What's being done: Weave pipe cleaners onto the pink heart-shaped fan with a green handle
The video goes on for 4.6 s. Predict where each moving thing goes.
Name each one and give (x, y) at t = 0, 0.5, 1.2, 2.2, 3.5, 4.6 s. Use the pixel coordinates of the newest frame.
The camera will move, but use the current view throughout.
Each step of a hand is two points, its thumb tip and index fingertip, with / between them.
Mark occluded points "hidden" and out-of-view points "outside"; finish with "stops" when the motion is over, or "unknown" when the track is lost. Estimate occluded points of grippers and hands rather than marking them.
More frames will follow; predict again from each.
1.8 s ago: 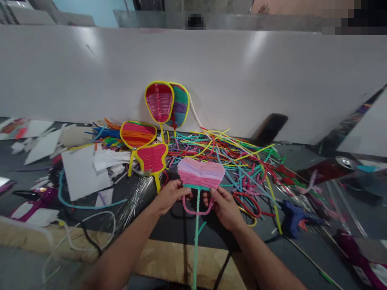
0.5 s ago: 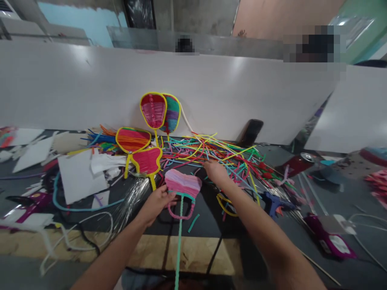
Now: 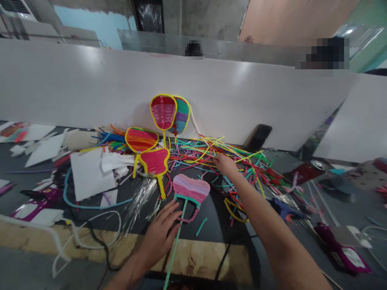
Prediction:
teal pipe cleaner: hidden hidden (228, 137) (322, 196) (229, 218) (181, 194)
left hand: (177, 224)/(183, 214) (175, 223)/(183, 218) (174, 238)/(180, 230) (176, 219)/(181, 214) (180, 200)/(182, 199) (156, 187)/(157, 184)
right hand: (215, 160)/(214, 161) (210, 153)/(211, 152) (226, 143)/(224, 144) (269, 179)/(266, 180) (206, 207)/(205, 208) (208, 201)/(205, 201)

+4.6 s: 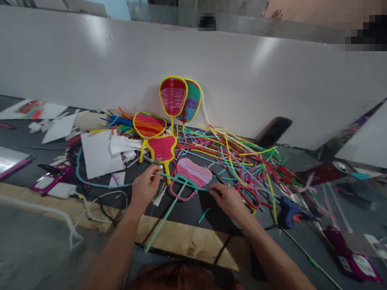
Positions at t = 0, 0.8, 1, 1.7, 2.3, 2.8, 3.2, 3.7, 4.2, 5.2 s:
teal pipe cleaner: (185, 182) (196, 183) (198, 183) (196, 182) (197, 183) (197, 183) (196, 181) (195, 179) (196, 174) (196, 178)
left hand: (161, 173)/(162, 170) (169, 180)/(175, 181) (175, 191)/(182, 191) (181, 176)/(179, 173) (185, 193)/(188, 187) (190, 179)/(190, 181) (191, 177)/(190, 180) (192, 178)/(191, 180) (193, 177)/(194, 175) (191, 173)/(191, 177)
right hand: (212, 191)/(208, 191) (209, 181)/(207, 179) (212, 176)/(211, 175) (203, 183)/(202, 184) (203, 181)/(203, 184) (203, 185)/(200, 184) (204, 183)/(200, 183) (202, 181)/(201, 180) (198, 180)/(195, 179) (205, 173)/(205, 175)

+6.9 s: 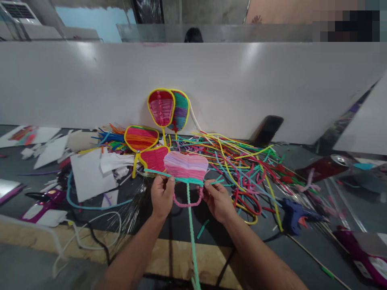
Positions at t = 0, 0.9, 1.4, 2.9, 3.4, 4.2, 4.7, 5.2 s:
pink heart-shaped fan with green handle: (187, 173) (192, 175) (186, 174) (192, 180) (183, 174) (186, 175) (195, 180) (200, 178)
teal pipe cleaner: (186, 180) (188, 182) (185, 183) (187, 188) (180, 183) (182, 185) (187, 188) (188, 184)
right hand: (206, 182)/(208, 183) (206, 186)/(206, 186) (206, 186)/(205, 187) (204, 191)/(202, 187) (199, 190)/(198, 184) (201, 190)/(198, 184) (199, 189)/(200, 188) (204, 186)/(205, 187)

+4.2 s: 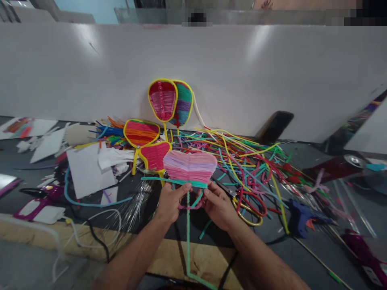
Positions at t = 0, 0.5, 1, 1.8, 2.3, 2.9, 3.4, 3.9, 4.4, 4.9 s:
pink heart-shaped fan with green handle: (189, 174) (198, 179) (204, 177) (204, 177) (205, 176) (204, 175) (203, 174) (209, 178) (207, 178) (203, 174)
teal pipe cleaner: (185, 184) (190, 188) (191, 183) (194, 185) (195, 186) stops
left hand: (192, 184)/(186, 179) (198, 188)/(192, 182) (185, 178)/(183, 174) (185, 179)/(181, 177) (183, 175)/(183, 178) (190, 182)/(185, 181) (191, 182)/(187, 183) (194, 185)/(190, 185) (193, 185)/(189, 185) (190, 183)/(184, 181)
right hand: (205, 190)/(202, 183) (203, 189)/(204, 187) (208, 185)/(209, 186) (208, 185)/(209, 187) (208, 186)/(209, 187) (207, 187)/(209, 183) (208, 186)/(211, 179) (206, 189)/(208, 182) (206, 187)/(208, 185) (210, 183)/(210, 183)

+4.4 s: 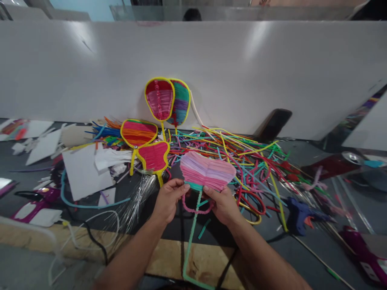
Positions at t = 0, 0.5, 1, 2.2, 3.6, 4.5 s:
pink heart-shaped fan with green handle: (205, 177) (200, 174) (197, 173) (194, 173) (198, 175) (189, 173)
teal pipe cleaner: (196, 188) (195, 186) (194, 184) (194, 183) (197, 186) (190, 183)
left hand: (191, 185)/(186, 185) (187, 183)/(182, 181) (184, 180)/(180, 178) (186, 181)/(184, 177) (191, 183)/(188, 177) (190, 183)/(181, 174)
right hand: (204, 187)/(206, 184) (208, 183)/(208, 182) (210, 182)/(208, 182) (199, 195)/(198, 192) (203, 191)/(202, 193) (194, 197)/(194, 186)

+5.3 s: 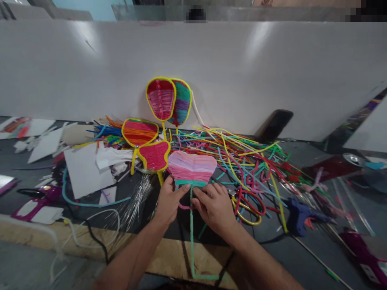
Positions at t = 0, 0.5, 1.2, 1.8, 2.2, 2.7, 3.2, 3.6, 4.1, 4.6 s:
pink heart-shaped fan with green handle: (192, 174) (192, 173) (193, 173) (194, 174) (192, 172) (189, 172) (192, 173) (191, 172) (209, 186) (197, 177)
teal pipe cleaner: (192, 184) (192, 184) (193, 184) (194, 186) (192, 185) (191, 183) (193, 186) (190, 185) (203, 198) (198, 192)
left hand: (191, 184)/(184, 173) (193, 185)/(185, 175) (194, 186)/(186, 175) (194, 186)/(187, 175) (191, 184)/(185, 175) (191, 183)/(184, 175) (193, 186)/(187, 176) (191, 185)/(186, 178) (199, 195)/(200, 186) (199, 193)/(195, 182)
right hand: (194, 199)/(192, 191) (207, 182)/(203, 180) (200, 192)/(200, 183) (201, 189)/(202, 182) (207, 184)/(207, 177) (205, 187)/(209, 171) (201, 190)/(213, 169) (209, 186)/(207, 175) (203, 194)/(204, 177) (198, 195)/(210, 171)

